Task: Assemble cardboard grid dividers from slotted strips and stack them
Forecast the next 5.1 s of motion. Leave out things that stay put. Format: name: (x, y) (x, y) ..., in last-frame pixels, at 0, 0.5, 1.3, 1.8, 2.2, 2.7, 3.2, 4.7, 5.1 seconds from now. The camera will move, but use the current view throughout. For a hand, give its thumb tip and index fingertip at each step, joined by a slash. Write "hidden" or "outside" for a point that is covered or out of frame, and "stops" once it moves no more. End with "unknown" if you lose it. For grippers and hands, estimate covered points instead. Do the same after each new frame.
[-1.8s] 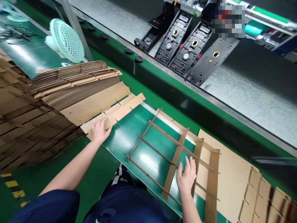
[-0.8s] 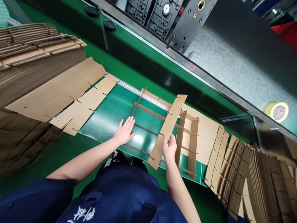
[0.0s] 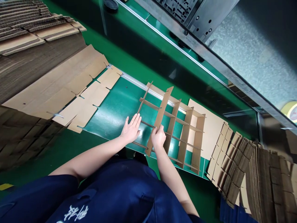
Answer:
cardboard grid divider: (168, 130) (167, 128) (166, 128) (166, 127) (168, 127) (169, 130) (168, 132) outside hidden
short slotted cardboard strip: (159, 120) (157, 123) (157, 123) (157, 124) (157, 125) (154, 126) (155, 126) hidden hidden
right hand: (157, 128)/(159, 126) (157, 122)/(163, 116) (163, 106)/(166, 103) (164, 105)/(167, 99) (166, 95)/(169, 92) (162, 100)/(168, 95) (187, 137)/(191, 131) (106, 103)/(108, 99) unknown

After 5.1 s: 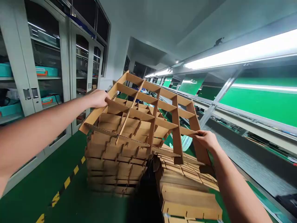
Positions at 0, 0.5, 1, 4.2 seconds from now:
cardboard grid divider: (146, 118) (136, 113) (135, 111) hidden
short slotted cardboard strip: (130, 110) (125, 105) hidden hidden
right hand: (192, 135)/(193, 135) (169, 114)/(170, 112) (210, 204)/(209, 205) unknown

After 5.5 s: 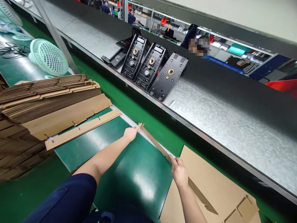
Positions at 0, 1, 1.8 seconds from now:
long slotted cardboard strip: (176, 166) (172, 160) (172, 160)
long slotted cardboard strip: hidden outside (161, 179)
left hand: (133, 134)/(141, 124) (137, 136)/(140, 126) (123, 144)/(125, 138)
right hand: (175, 162)/(169, 156) outside (171, 197)/(169, 184)

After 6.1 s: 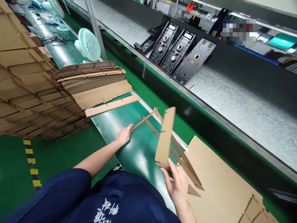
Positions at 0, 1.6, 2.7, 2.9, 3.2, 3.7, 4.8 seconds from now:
long slotted cardboard strip: (166, 149) (167, 164) (166, 160) (166, 160) (166, 160) (166, 160) (159, 154)
long slotted cardboard strip: hidden hidden outside outside (150, 172) (151, 173) (151, 159)
left hand: (129, 132)/(132, 125) (129, 131)/(132, 123) (118, 140)/(118, 134) (119, 142)/(119, 138) (113, 145)/(114, 140) (115, 144)/(114, 138) (117, 144)/(118, 136)
right hand: (165, 170)/(170, 159) (166, 162)/(163, 155) outside outside (166, 192)/(171, 182) (168, 192)/(170, 187) (182, 181)/(188, 169)

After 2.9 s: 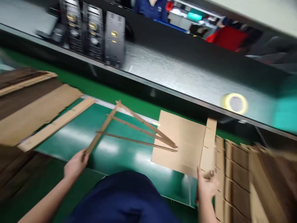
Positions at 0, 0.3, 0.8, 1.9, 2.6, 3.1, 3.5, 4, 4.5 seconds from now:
short slotted cardboard strip: (101, 133) (99, 132) (99, 131) (101, 131) outside (85, 135) (92, 133) (95, 130) (95, 131)
long slotted cardboard strip: (146, 123) (146, 123) (146, 123) (144, 124) (105, 132) (136, 134) (142, 121) (143, 115) (140, 114)
long slotted cardboard strip: (142, 130) (142, 130) (142, 130) (140, 130) (83, 144) (135, 139) (138, 131) (138, 132) (138, 125)
long slotted cardboard strip: (137, 141) (137, 141) (137, 141) (133, 140) (7, 180) (129, 143) (135, 147) stops
long slotted cardboard strip: (207, 158) (132, 159) (132, 159) (129, 148) hidden (121, 152) (125, 159) (122, 161) (122, 161)
left hand: (88, 153)/(87, 150) (82, 159)/(82, 154) (83, 157)/(79, 152) (86, 156)/(85, 148) (8, 91)/outside (88, 137)/(83, 133) (96, 136)/(90, 131) stops
right hand: (198, 167)/(211, 171) (147, 166)/(149, 156) (150, 165)/(151, 160) (161, 149)/(163, 138) unknown

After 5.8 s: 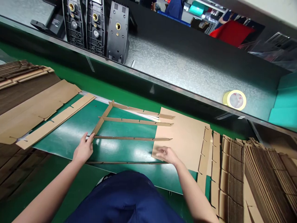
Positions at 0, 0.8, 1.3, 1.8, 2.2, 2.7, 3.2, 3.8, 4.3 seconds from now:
long slotted cardboard strip: (132, 138) (132, 138) (132, 138) (132, 138) (132, 138) (132, 138) (132, 138) (127, 140) (126, 143)
long slotted cardboard strip: (125, 162) (114, 163) (114, 163) (114, 163) (111, 165) (114, 166) (115, 166) (118, 168) (118, 168)
short slotted cardboard strip: (58, 120) (60, 116) (59, 114) (138, 123) (194, 146) (173, 139) (169, 138) (174, 141) (171, 142)
left hand: (92, 143)/(93, 134) (58, 126)/(53, 120) (64, 123)/(53, 119) (136, 147)/(135, 136) (163, 172)/(167, 166) (160, 173)/(166, 173) (160, 173)/(164, 174) (162, 146)/(167, 143) (162, 151)/(167, 151)
right hand: (157, 152)/(158, 148) (164, 132)/(169, 127) (145, 143)/(150, 139) (136, 151)/(135, 148) (183, 167)/(181, 169) (172, 160)/(171, 161) (170, 160)/(169, 160) (171, 162)/(169, 162) (169, 161)/(168, 162)

